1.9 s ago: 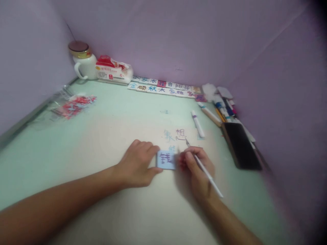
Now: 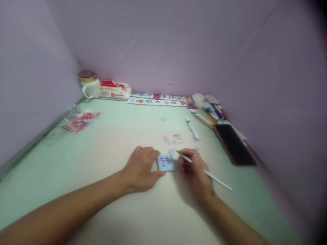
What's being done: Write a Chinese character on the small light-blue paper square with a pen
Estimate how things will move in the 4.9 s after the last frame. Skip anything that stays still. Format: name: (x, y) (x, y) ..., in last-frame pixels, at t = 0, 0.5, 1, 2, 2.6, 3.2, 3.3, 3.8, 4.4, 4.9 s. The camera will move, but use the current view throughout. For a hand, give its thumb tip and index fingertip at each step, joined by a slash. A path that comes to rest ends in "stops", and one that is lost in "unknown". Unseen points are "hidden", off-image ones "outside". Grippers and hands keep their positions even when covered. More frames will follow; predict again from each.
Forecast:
slim silver craft knife: (204, 171) (197, 170) (200, 161) (196, 161) (196, 161) (198, 167) (198, 167) (198, 164) (198, 154) (196, 158)
right hand: (191, 155)/(181, 153) (176, 163)/(175, 163) (181, 160)/(178, 163) (177, 162)/(172, 163) (177, 162)/(172, 164) (175, 166)/(170, 166) (176, 166)/(170, 166) (177, 165)/(173, 166) (179, 154)/(184, 162) (178, 158)/(177, 160)

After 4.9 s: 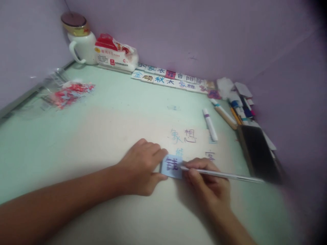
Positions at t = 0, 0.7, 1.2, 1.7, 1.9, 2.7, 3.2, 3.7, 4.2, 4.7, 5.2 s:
slim silver craft knife: (220, 174) (219, 178) (220, 179) (219, 177) (219, 176) (219, 172) (218, 173) (219, 172) (219, 173) (220, 187) (217, 203)
right hand: (191, 167)/(188, 169) (187, 170)/(183, 171) (186, 171)/(183, 172) (186, 169)/(184, 171) (187, 169)/(184, 172) (189, 166)/(186, 169) (186, 167)/(183, 170) (188, 166)/(184, 170) (188, 166)/(185, 171) (184, 167)/(188, 179) (182, 171)/(184, 183)

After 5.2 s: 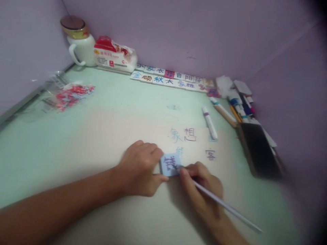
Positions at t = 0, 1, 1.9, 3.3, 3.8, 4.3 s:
slim silver craft knife: (217, 199) (217, 205) (222, 203) (218, 188) (200, 196) (192, 190)
left hand: (166, 175)/(161, 161) (165, 175)/(159, 163) (166, 175)/(161, 161) (166, 174)/(160, 163) (164, 173)/(164, 158) (161, 169)/(165, 155)
right hand: (182, 169)/(185, 181) (183, 170)/(188, 186) (184, 178)/(182, 174) (183, 174)/(179, 174) (207, 188)/(190, 178) (225, 124)/(220, 121)

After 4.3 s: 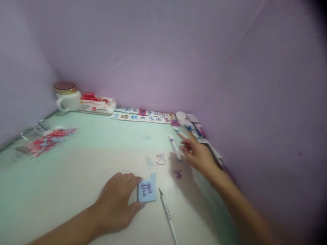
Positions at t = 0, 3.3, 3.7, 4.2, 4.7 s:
white marker with purple band: (175, 147) (184, 207) (173, 209) (168, 207) (167, 206)
left hand: (138, 200)/(141, 184) (145, 207)/(141, 186) (142, 204)/(142, 189) stops
right hand: (181, 148)/(180, 147) (169, 204)/(170, 201) (157, 201)/(156, 199) (151, 200)/(150, 200) (151, 198)/(150, 199)

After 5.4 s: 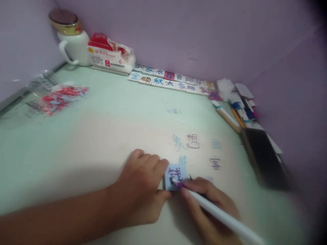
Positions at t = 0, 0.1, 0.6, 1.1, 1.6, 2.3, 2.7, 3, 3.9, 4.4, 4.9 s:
white marker with purple band: (217, 213) (217, 213) (238, 205) (243, 198) outside outside outside outside outside outside outside
small light-blue square with purple character: (176, 177) (176, 177) (176, 176) (176, 178) (181, 187) (179, 187) (180, 187) (178, 183) stops
left hand: (167, 188)/(168, 171) (167, 188)/(168, 171) (169, 188)/(168, 170) (168, 187)/(169, 158) (161, 204)/(184, 187) (162, 206)/(184, 188) (162, 213)/(185, 193) (163, 221)/(195, 203) (185, 243)/(202, 222) unknown
right hand: (185, 189)/(183, 190) (184, 189)/(184, 190) (199, 180)/(204, 188) (214, 181)/(211, 184) (228, 226)/(214, 220) (227, 232)/(215, 226) (212, 232)/(200, 228) (200, 231)/(195, 227) outside outside outside

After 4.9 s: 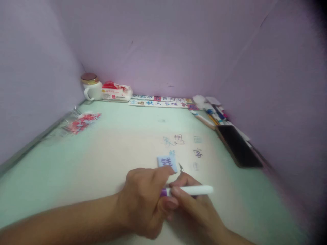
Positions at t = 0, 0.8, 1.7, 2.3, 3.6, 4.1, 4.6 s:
slim silver craft knife: (181, 169) (181, 169) (197, 198) (216, 189) (202, 164) (200, 163) (199, 161)
white marker with purple band: (186, 191) (212, 163) (195, 124) stops
left hand: (175, 193)/(179, 180) (155, 168)/(162, 146) (150, 148)/(155, 146) (166, 176)/(164, 153) (164, 174)/(164, 161) stops
right hand: (173, 188)/(175, 195) (196, 157)/(193, 156) (198, 195)/(197, 203) (209, 187)/(215, 198) (181, 164)/(181, 172) (182, 167)/(177, 167) (181, 164)/(177, 168)

